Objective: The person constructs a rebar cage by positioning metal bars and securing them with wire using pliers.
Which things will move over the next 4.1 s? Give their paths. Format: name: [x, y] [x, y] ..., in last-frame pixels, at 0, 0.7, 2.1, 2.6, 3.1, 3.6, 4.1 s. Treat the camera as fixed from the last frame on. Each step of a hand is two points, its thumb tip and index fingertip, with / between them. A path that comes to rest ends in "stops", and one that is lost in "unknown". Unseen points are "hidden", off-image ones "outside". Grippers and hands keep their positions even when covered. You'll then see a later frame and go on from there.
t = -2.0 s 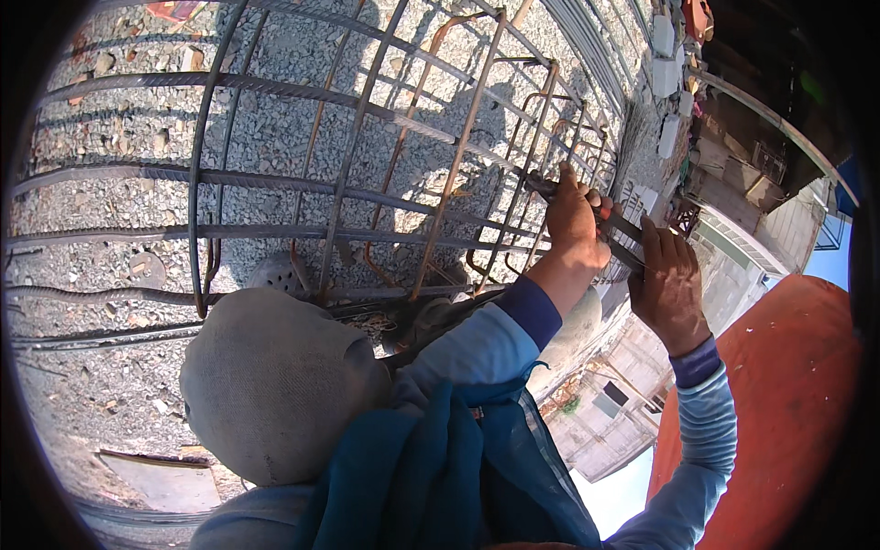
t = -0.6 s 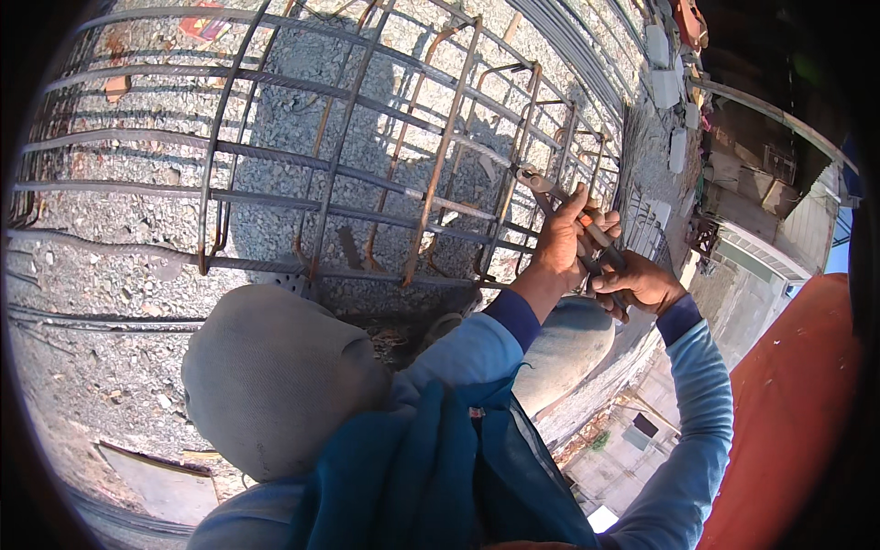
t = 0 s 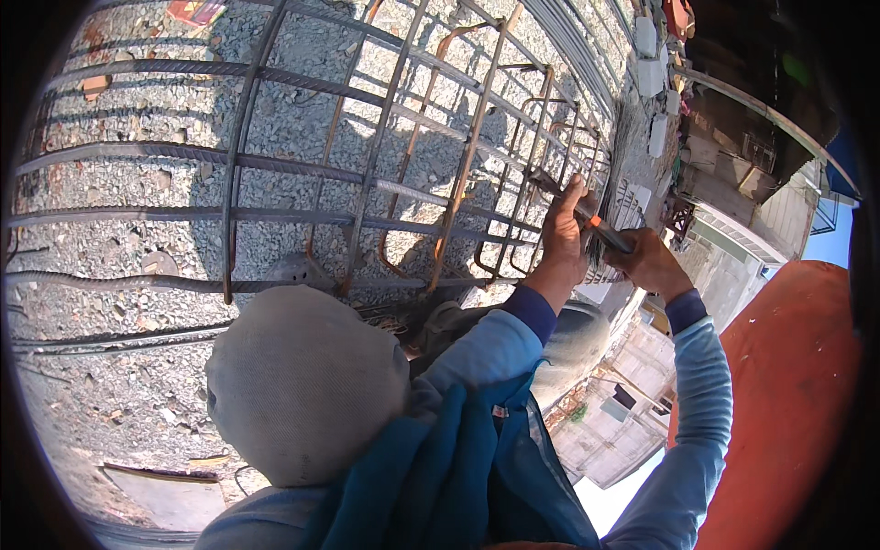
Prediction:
long pincer pliers with orange bands: [586, 217] [589, 203] [581, 213] [587, 206] [577, 221] [562, 225] [565, 199]
left hand: [572, 175]/[580, 190] [569, 156]/[587, 177] [559, 157]/[574, 172] [559, 147]/[572, 172] [547, 181]/[559, 203] [523, 192]/[541, 207] [534, 179]/[529, 203]
right hand: [610, 253]/[619, 253] [625, 252]/[635, 206] [591, 259]/[600, 260] [624, 231]/[630, 220] [590, 264]/[590, 279] [589, 255]/[568, 268] [598, 206]/[584, 218]

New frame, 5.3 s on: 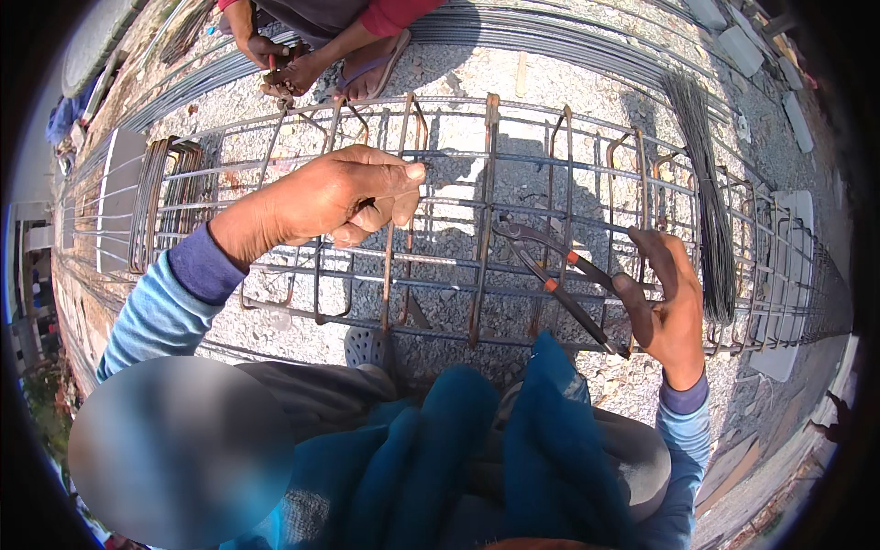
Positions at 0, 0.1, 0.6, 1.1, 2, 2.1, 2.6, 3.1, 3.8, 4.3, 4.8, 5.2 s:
thin piece of tie wire: [437, 170] [439, 184] [371, 219] [390, 270] [382, 158] [355, 112] [366, 157] [399, 177] [469, 200] [458, 185] [411, 187] [404, 192]
left hand: [420, 168]/[388, 222] [417, 171]/[397, 232] [349, 226]/[364, 259] [350, 273]/[356, 260] [366, 189]/[387, 204] [344, 162]/[379, 173] [370, 171]/[405, 173] [393, 191]/[418, 198] [433, 245]/[432, 242] [444, 223]/[434, 226] [394, 222]/[385, 224] [381, 211]/[369, 212]
right hand: [623, 276]/[632, 237] [567, 255]/[567, 193] [422, 216]/[387, 201] [420, 267]/[421, 272] [456, 132]/[439, 160] [459, 106]/[437, 128] [414, 187]/[409, 189] [460, 196]/[433, 177] [505, 180]/[504, 184] [489, 185]/[476, 186] [436, 180]/[444, 177] [425, 186]/[423, 187]

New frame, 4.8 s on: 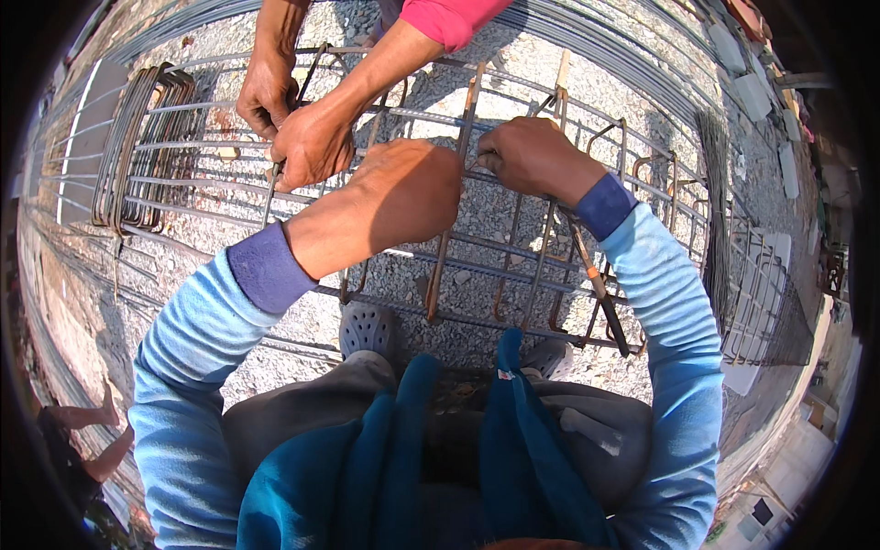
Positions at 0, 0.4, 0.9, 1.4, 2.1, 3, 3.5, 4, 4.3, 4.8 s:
thin piece of tie wire: [470, 161] [469, 165] [449, 152] [463, 157] [449, 182] [459, 162] [467, 160] [447, 147] [472, 153] [476, 172]
left hand: [453, 195]/[437, 195] [449, 181]/[432, 180] [430, 147]/[413, 139] [465, 147]/[457, 157] [436, 205]/[419, 204] [438, 165]/[449, 152] [460, 175]/[464, 162] [452, 169]/[452, 150] [464, 180]/[464, 160] [468, 168]/[467, 152]
right hand: [492, 159]/[498, 157] [486, 163]/[478, 163] [465, 175]/[478, 176] [463, 172]/[491, 183] [460, 170]/[486, 176] [477, 165]/[492, 180] [486, 158]/[479, 161] [474, 153]/[472, 153] [485, 148]/[488, 154] [490, 183]/[503, 184]

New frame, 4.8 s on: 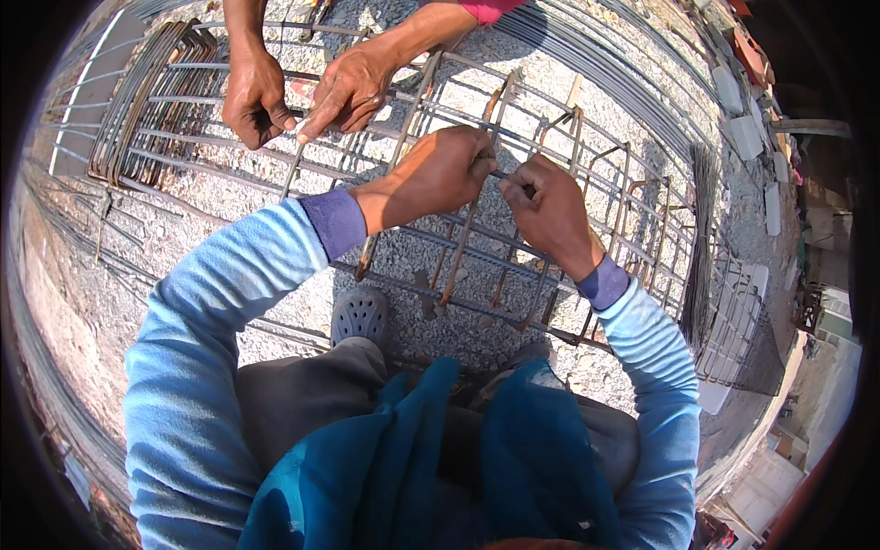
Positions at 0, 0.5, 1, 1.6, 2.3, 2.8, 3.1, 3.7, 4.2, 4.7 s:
long pincer pliers with orange bands: [594, 309] [601, 272] [619, 247] [578, 237] [671, 243] [607, 185] [590, 172] [536, 149] [532, 154] [497, 250]
left hand: [489, 167]/[489, 152] [554, 277]/[552, 251] [669, 259]/[615, 285] [635, 258]/[618, 268] [656, 258]/[679, 302] [606, 208]/[659, 181] [633, 170]/[637, 152] [585, 157]/[594, 137] [549, 145]/[603, 161] [525, 209]/[549, 231]
right hand: [507, 184]/[517, 187] [589, 298]/[610, 251] [650, 265]/[637, 264] [618, 295]/[619, 283] [782, 294]/[780, 280] [797, 181]/[789, 172] [738, 147]/[727, 137] [686, 124]/[677, 113] [646, 185]/[630, 165] [531, 348]/[566, 304]

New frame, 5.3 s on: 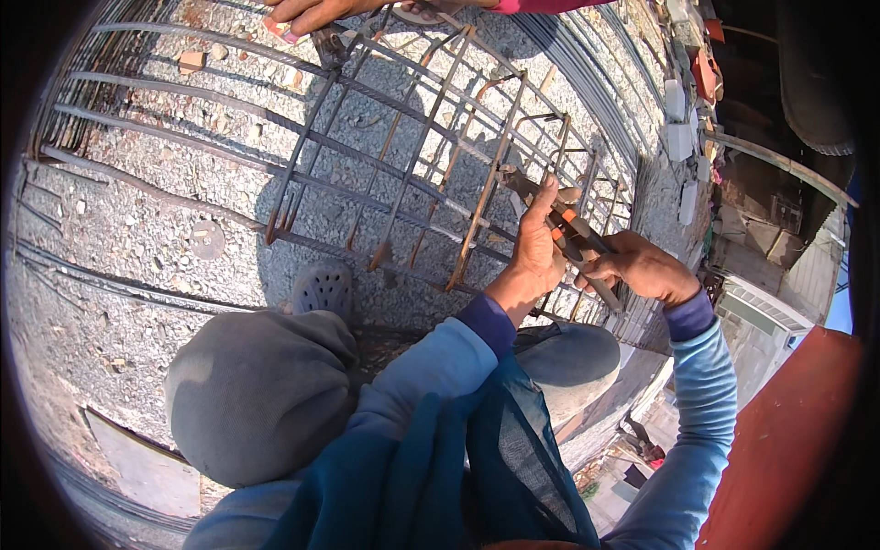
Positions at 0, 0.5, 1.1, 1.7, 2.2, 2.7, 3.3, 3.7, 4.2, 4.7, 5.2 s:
long pincer pliers with orange bands: [564, 225] [579, 182] [557, 228] [563, 222] [552, 211] [558, 216] [563, 236] [564, 204] [587, 199] [543, 274] [579, 264]
left hand: [542, 177]/[571, 197] [537, 138]/[555, 159] [544, 190]/[580, 208] [559, 175]/[570, 205] [562, 194]/[567, 211] [563, 192]/[572, 202] [559, 185]/[568, 212] [558, 163]/[572, 189] [611, 186]/[602, 203] [585, 256]/[571, 248] [619, 274]/[613, 257]
right hand: [593, 273]/[582, 267] [618, 224]/[614, 170] [574, 270]/[576, 271] [591, 260]/[586, 245] [577, 244]/[584, 227] [583, 252]/[583, 241] [579, 302]/[580, 297] [606, 237]/[616, 224] [580, 261]/[591, 247] [576, 327]/[576, 310] [616, 320]/[622, 314]

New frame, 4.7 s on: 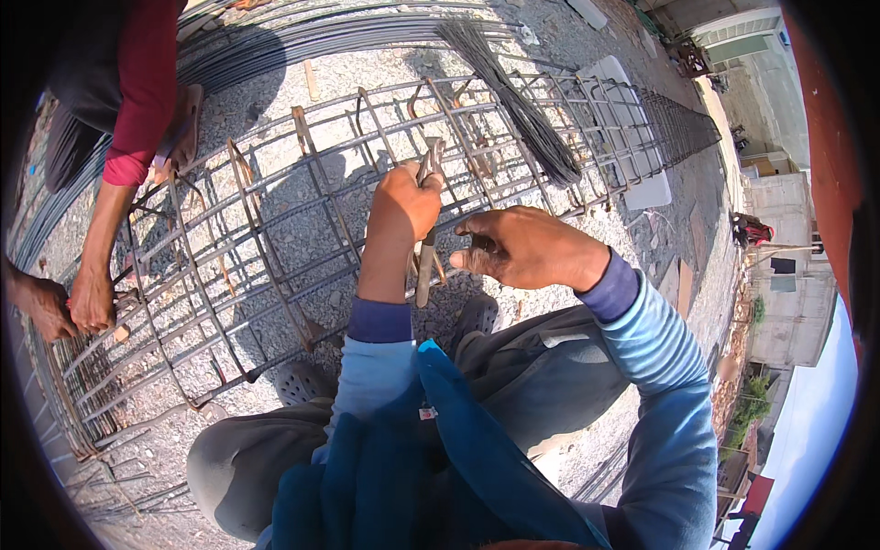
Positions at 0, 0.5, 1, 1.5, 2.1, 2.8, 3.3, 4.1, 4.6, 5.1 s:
long pincer pliers with orange bands: [428, 227] [438, 186] [419, 221] stops
thin strand of tie wire: hidden hidden hidden hidden [582, 179] [584, 242] hidden hidden hidden hidden
left hand: [438, 171]/[425, 178] [481, 150]/[462, 141] [533, 185]/[526, 162] [534, 213]/[532, 178] [529, 227]/[527, 194] [533, 230]/[527, 199] [561, 234]/[548, 206] [577, 254]/[569, 235] [602, 241]/[593, 226] [613, 153]/[588, 194]
right hand: [456, 265]/[471, 234] [564, 183]/[569, 169] [570, 157]/[568, 157] [556, 185]/[558, 177] [595, 183]/[591, 182] [596, 254]/[605, 252] [534, 389]/[537, 388] [578, 341]/[581, 345] [653, 285]/[656, 293] [613, 177]/[621, 184]

